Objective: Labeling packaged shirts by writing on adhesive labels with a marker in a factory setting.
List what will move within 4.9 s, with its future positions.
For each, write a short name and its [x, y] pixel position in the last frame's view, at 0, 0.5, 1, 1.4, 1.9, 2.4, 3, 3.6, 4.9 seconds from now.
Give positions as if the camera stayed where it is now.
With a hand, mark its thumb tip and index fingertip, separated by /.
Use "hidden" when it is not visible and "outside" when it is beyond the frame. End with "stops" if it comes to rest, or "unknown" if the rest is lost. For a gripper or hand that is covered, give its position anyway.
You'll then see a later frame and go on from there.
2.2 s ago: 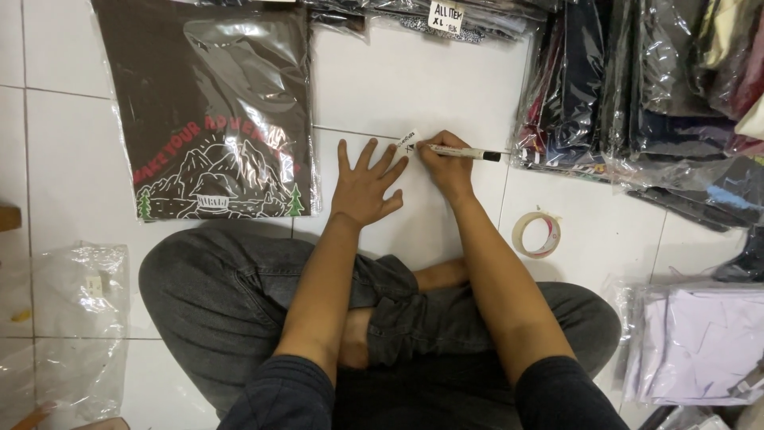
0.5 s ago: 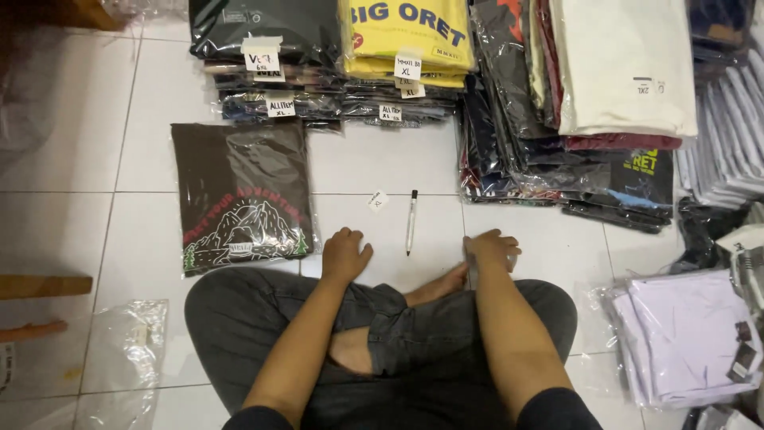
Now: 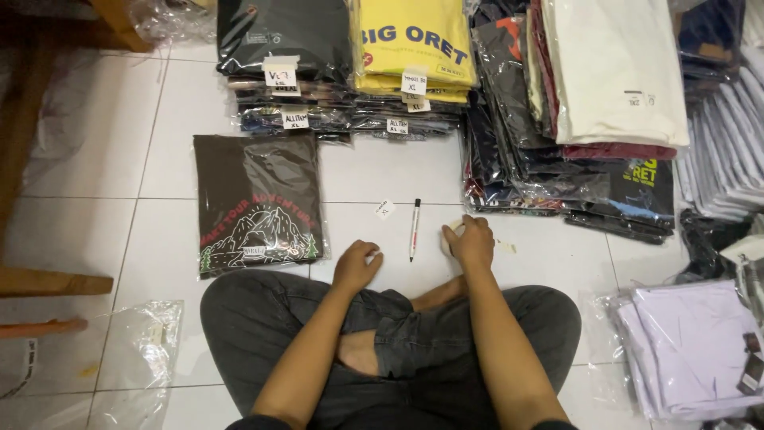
roll of tape: [455, 239] [384, 275] [373, 260] [369, 256] [369, 255] [363, 255] [360, 258] [363, 260] [355, 259]
left hand: [380, 258]/[377, 251] [387, 249]/[384, 248] [364, 241]/[375, 245] [360, 239]/[369, 241] [360, 239]/[367, 241] [360, 237]/[353, 245] [360, 238]/[351, 246] [365, 247]/[353, 247] [327, 260]/[324, 258]
right hand: [444, 231]/[463, 223] [392, 253]/[384, 247] [380, 259]/[380, 241] [380, 254]/[381, 251] [382, 252]/[385, 246] [404, 224]/[406, 221] [375, 220]/[382, 209] [379, 224]/[370, 204] [474, 236]/[483, 234]

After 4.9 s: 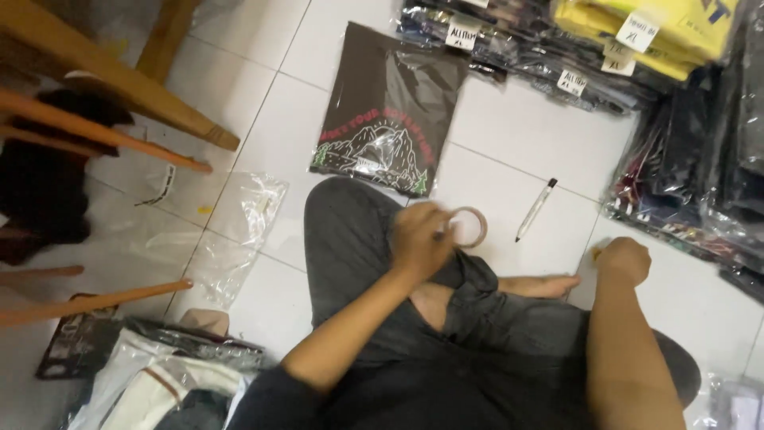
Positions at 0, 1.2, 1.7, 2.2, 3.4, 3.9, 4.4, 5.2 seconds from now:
white marker with black cap: [535, 210] [543, 213] [547, 216] [551, 219] [582, 221] [591, 224] [583, 229] [569, 229]
yellow and white label scrap: [596, 253] [602, 238] stops
left hand: [446, 229]/[444, 225] [288, 253]/[285, 240] [283, 251]/[284, 237] [289, 251]/[288, 231] [477, 210]/[481, 202] [490, 191]/[494, 183] [491, 189]/[486, 180] [489, 213]/[497, 204]
right hand: [602, 258]/[614, 260] [544, 229]/[568, 203] [549, 231]/[570, 206] [551, 230]/[572, 210] [553, 216]/[565, 224] [557, 203]/[551, 216] [543, 214]/[543, 212] [534, 213]/[537, 209]

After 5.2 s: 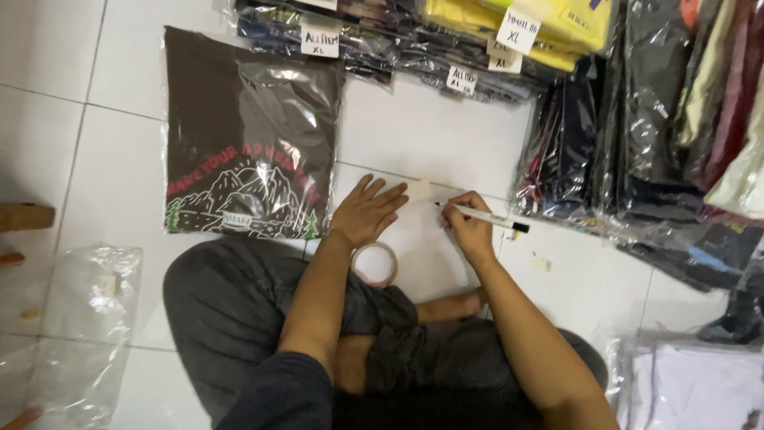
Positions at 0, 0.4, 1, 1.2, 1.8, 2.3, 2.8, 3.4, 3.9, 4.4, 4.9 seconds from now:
white marker with black cap: [482, 216] [467, 200] [458, 200] [457, 199] [468, 193] [461, 195] stops
right hand: [447, 210]/[449, 204] [429, 194]/[431, 192] [426, 195]/[429, 198] [426, 195]/[430, 198] [432, 193]/[433, 188] [424, 196]/[431, 195] stops

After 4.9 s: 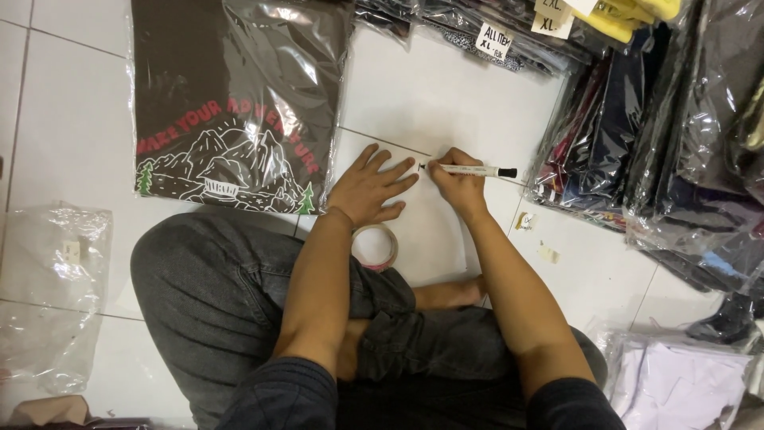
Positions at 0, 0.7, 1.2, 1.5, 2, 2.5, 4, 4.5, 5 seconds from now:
yellow and white label scrap: [525, 221] [525, 221] [525, 221] [525, 221] [525, 221] [493, 183] [494, 174] hidden hidden

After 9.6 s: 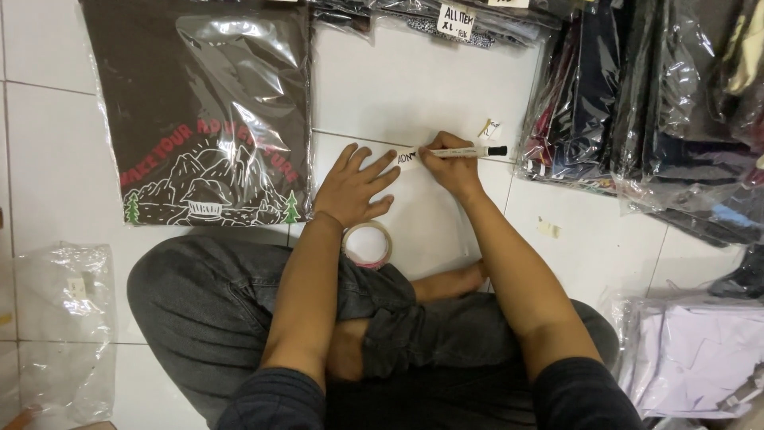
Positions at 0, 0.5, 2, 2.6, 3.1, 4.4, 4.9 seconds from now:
right hand: [422, 155]/[432, 158] [425, 152]/[434, 159] [429, 154]/[437, 159] [424, 154]/[433, 159] [427, 157]/[435, 161] [432, 158]/[439, 161] [437, 151]/[440, 156]

